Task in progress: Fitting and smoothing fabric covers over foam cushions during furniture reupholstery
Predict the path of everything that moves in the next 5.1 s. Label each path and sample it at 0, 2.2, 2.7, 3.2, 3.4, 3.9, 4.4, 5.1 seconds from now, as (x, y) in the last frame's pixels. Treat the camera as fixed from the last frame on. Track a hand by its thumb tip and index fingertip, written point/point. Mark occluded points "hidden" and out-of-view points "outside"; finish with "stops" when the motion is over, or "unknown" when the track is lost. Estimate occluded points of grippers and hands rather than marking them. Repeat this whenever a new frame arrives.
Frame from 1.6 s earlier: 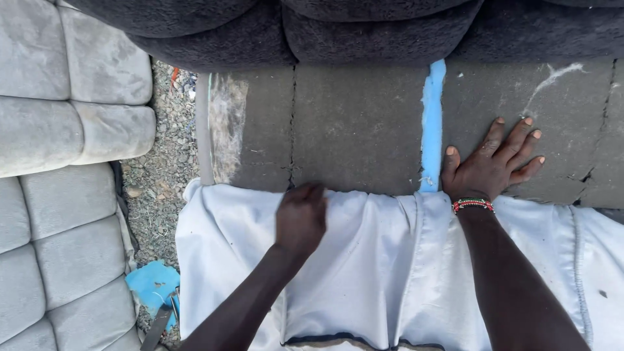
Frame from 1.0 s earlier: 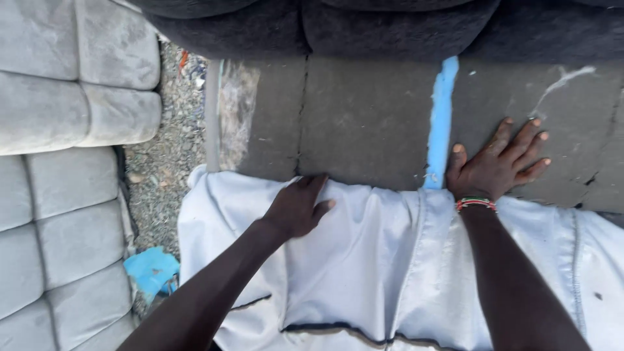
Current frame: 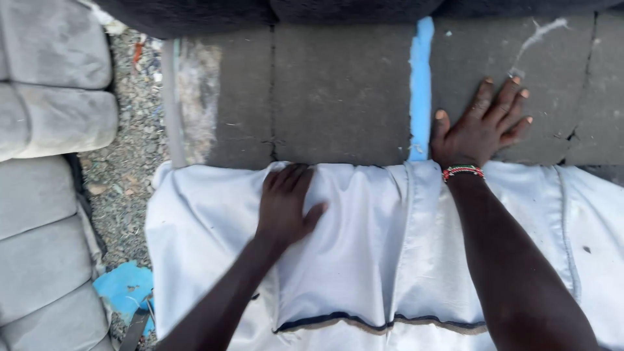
dark grey quilted fabric cover with white lining: (375, 261) (409, 212) (434, 205) (403, 194) (555, 258) (484, 236) (535, 255) (479, 244)
left hand: (325, 205)/(309, 175) (302, 170)/(284, 161) (281, 155)/(262, 152) (307, 199)/(289, 175) (437, 252)/(427, 243) (526, 264)/(539, 260) (526, 261)/(546, 257) (519, 260)/(549, 260)
right hand: (442, 106)/(490, 79) (469, 138)/(496, 85) outside unknown

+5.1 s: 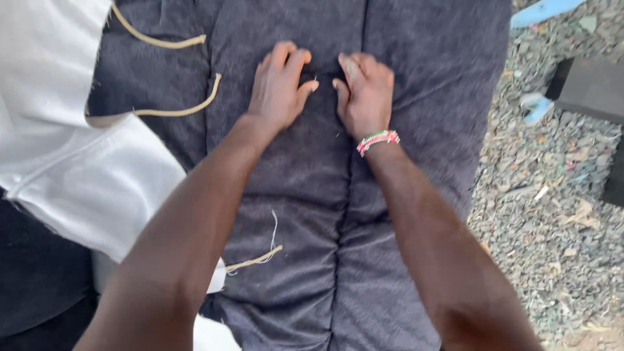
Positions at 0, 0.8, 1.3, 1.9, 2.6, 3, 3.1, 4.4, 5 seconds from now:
dark grey quilted fabric cover with white lining: (263, 156) (265, 161) (260, 138) (258, 138) (265, 140) (265, 143) (264, 144) (266, 137) (266, 138)
left hand: (315, 86)/(308, 60) (313, 79)/(310, 80) (341, 66)/(335, 71) (335, 70)/(332, 74) (330, 97)/(333, 89) (329, 103)/(333, 90) (323, 111)/(329, 91) (321, 112)/(316, 89) (320, 106)/(305, 80)
right hand: (334, 80)/(340, 58) (339, 83)/(335, 82) (346, 73)/(347, 74) (343, 94)/(344, 81) (340, 98)/(343, 80) (342, 109)/(340, 88) (337, 116)/(338, 89) (330, 120)/(334, 89) (335, 126)/(333, 77)

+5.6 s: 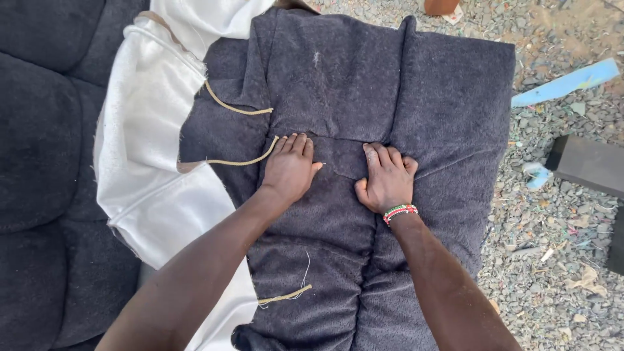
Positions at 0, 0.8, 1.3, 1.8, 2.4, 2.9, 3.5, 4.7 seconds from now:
dark grey quilted fabric cover with white lining: (304, 190) (302, 188) (300, 184) (303, 190) (297, 185) (350, 181) (330, 192) (307, 187)
left hand: (320, 166)/(309, 138) (308, 167)/(297, 135) (307, 153)/(281, 136) (314, 160)/(282, 133) (322, 156)/(280, 130) (429, 168)/(423, 146) (441, 174)/(442, 147) (416, 169)/(411, 142)
right hand: (363, 182)/(364, 146) (363, 183)/(364, 147) (364, 184)/(364, 146) (372, 191)/(375, 159) (481, 174)/(479, 181) (509, 204)/(510, 206) (497, 154)/(496, 153) (459, 185)/(458, 157)

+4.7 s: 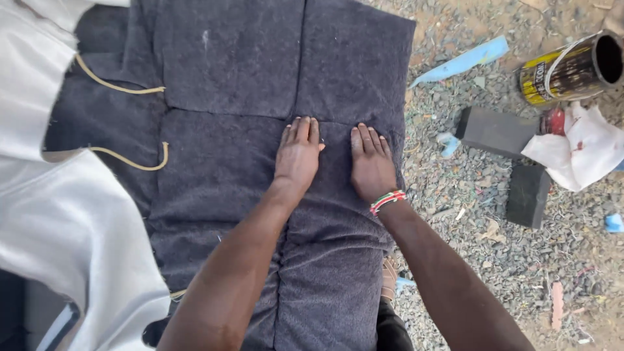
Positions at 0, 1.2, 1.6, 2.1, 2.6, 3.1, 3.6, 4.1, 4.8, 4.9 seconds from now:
dark grey quilted fabric cover with white lining: (210, 171) (230, 161) (230, 157) (220, 170) (228, 171) (212, 175) (208, 174) (212, 178) (193, 213) (198, 203)
left hand: (323, 144)/(314, 117) (349, 144)/(313, 116) (345, 147)/(308, 122) (344, 146)/(308, 121) (325, 144)/(290, 117) (285, 154)/(232, 137) (269, 159)/(231, 144) (269, 176)/(233, 151) (285, 281)/(282, 271) (280, 269)/(280, 265)
right hand: (359, 156)/(356, 128) (392, 127)/(392, 127) (392, 152)/(388, 138) (377, 147)/(371, 143) (332, 131)/(329, 131) (287, 114)/(304, 116) (283, 103)/(296, 112) (289, 119)/(304, 109) (303, 301)/(298, 268) (302, 297)/(297, 265)

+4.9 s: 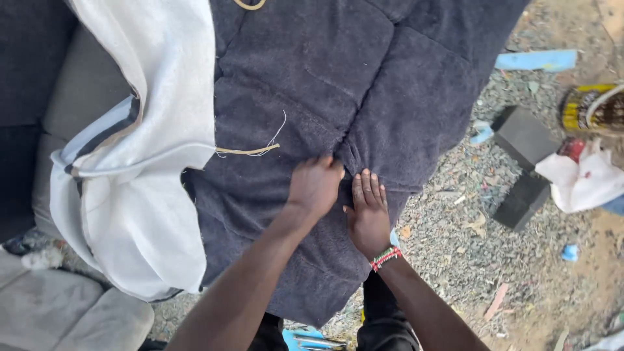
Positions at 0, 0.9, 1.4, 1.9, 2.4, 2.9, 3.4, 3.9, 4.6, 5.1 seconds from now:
dark grey quilted fabric cover with white lining: (283, 73) (297, 78) (286, 69) (287, 71) (282, 63) (282, 77) (290, 69) (293, 52) (312, 61) (296, 62)
left hand: (337, 173)/(337, 171) (359, 161)/(366, 148) (350, 154)/(353, 143) (349, 167)/(344, 156) (349, 171)/(344, 158) (381, 190)/(392, 167) (386, 185)/(389, 169) (378, 184)/(379, 171) (367, 199)/(374, 167) (373, 204)/(379, 164)
right hand: (345, 208)/(357, 174) (368, 173)/(365, 158) (361, 166)/(358, 158) (368, 167)/(361, 157) (360, 178)/(365, 151) (407, 187)/(404, 174) (396, 194)/(391, 183) (383, 195)/(381, 175) (396, 196)/(393, 174) (389, 196)/(388, 192)

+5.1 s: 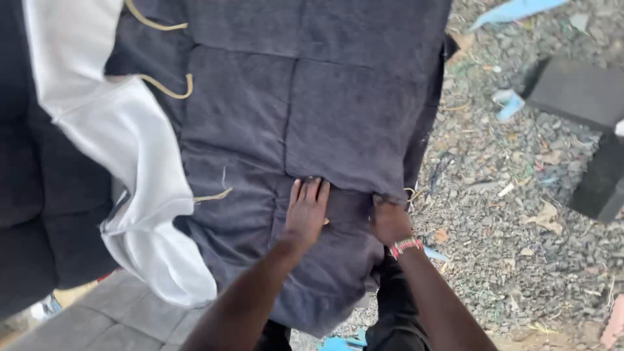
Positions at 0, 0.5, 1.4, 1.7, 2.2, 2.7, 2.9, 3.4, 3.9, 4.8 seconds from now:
dark grey quilted fabric cover with white lining: (232, 117) (239, 138) (232, 119) (231, 119) (229, 113) (226, 116) (228, 116) (238, 121) (244, 121) (224, 122)
left hand: (325, 220)/(324, 182) (284, 276)/(284, 253) (287, 182)/(298, 180) (301, 185)/(297, 184) (299, 196)/(295, 174) (265, 170)/(267, 161) (261, 164)/(262, 163) (266, 153)/(267, 154) (267, 168)/(270, 167) (212, 167)/(213, 159)
right hand: (368, 204)/(372, 199) (297, 287)/(301, 266) (295, 287)/(295, 281) (287, 282)/(291, 279) (309, 196)/(308, 178) (286, 185)/(286, 176) (277, 165)/(282, 168) (290, 156)/(295, 160) (285, 159)/(289, 164) (231, 175)/(223, 167)

